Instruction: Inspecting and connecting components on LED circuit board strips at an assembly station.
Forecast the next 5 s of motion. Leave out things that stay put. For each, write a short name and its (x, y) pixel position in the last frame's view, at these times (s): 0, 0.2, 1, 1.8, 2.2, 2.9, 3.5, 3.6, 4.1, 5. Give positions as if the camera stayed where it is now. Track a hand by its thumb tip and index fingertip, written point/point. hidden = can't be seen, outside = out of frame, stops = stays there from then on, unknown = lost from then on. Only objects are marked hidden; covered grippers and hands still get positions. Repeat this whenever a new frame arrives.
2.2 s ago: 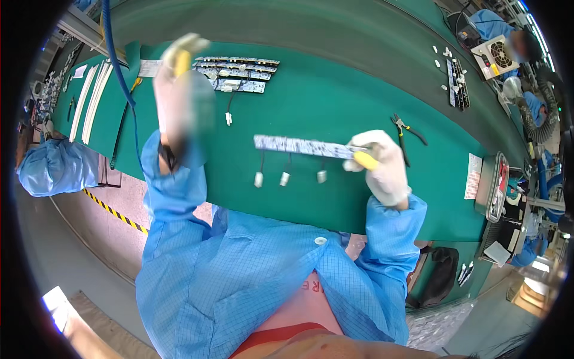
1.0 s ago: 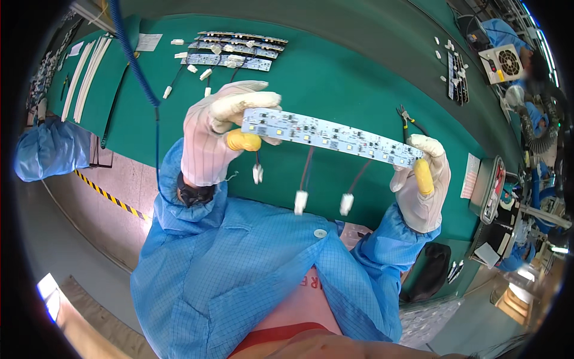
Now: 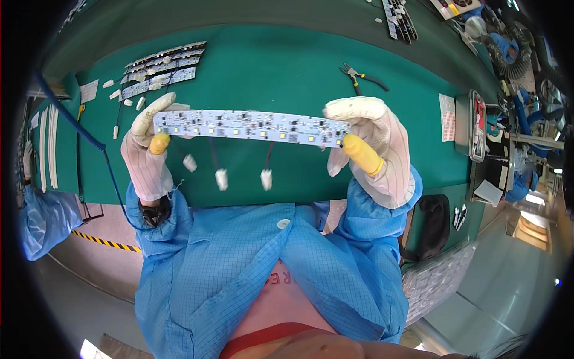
LED circuit strip with three connectors: (251, 125) (245, 123) (246, 118) (234, 113) (256, 111) (250, 92) (172, 40) stops
left hand: (167, 130)/(168, 95) (171, 137)/(168, 99) (181, 149)/(173, 103) (158, 144)/(163, 96) (176, 116)/(182, 103) (170, 101)/(191, 88) (139, 46)/(145, 43) (142, 45)/(147, 42) (145, 51)/(144, 44) (142, 52)/(143, 44)
right hand: (350, 148)/(332, 109) (350, 125)/(339, 97) (347, 104)/(334, 89) (334, 95)/(324, 78) (354, 109)/(331, 107) (338, 87)/(330, 70) (235, 177)/(213, 171) (238, 177)/(214, 175) (252, 175)/(227, 167) (238, 184)/(216, 173)

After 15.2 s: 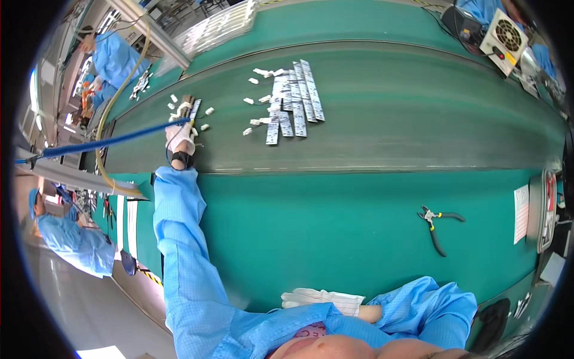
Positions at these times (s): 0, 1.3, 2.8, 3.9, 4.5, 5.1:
bunch of wired LED circuit strips: (190, 111) (162, 135) stops
bunch of wired LED circuit strips: (294, 101) (294, 101) (300, 70) (350, 244) (359, 239) (359, 239)
left hand: (191, 119)/(185, 115) (198, 187)/(194, 167) (212, 186)/(202, 172) (203, 198)/(200, 186) (206, 285)/(193, 264) (204, 286)/(194, 267)
right hand: (355, 314)/(343, 312) (302, 304)/(294, 300) (284, 102)/(279, 78) (377, 253)/(357, 243) (439, 289)/(457, 261) (446, 288)/(453, 276)

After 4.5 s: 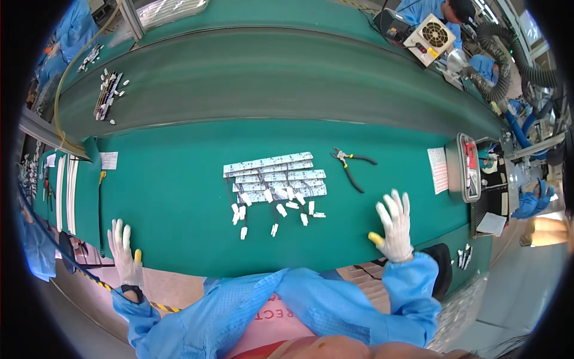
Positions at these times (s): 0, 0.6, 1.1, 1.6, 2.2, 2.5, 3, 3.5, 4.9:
right hand: (365, 235)/(376, 205) (372, 237)/(376, 223) (376, 236)/(377, 222) (379, 234)/(381, 218) (381, 236)/(382, 221) stops

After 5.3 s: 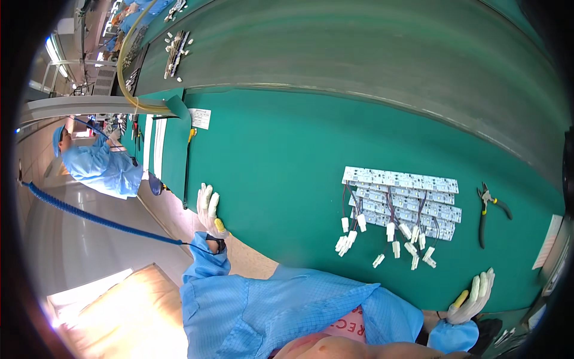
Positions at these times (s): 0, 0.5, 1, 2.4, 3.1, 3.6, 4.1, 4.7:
right hand: (466, 293)/(480, 276) (468, 292)/(479, 276) (470, 290)/(478, 277) (469, 282)/(475, 275) (479, 263)/(481, 256) (465, 284)/(472, 277) (463, 286)/(471, 283) (461, 289)/(473, 283)

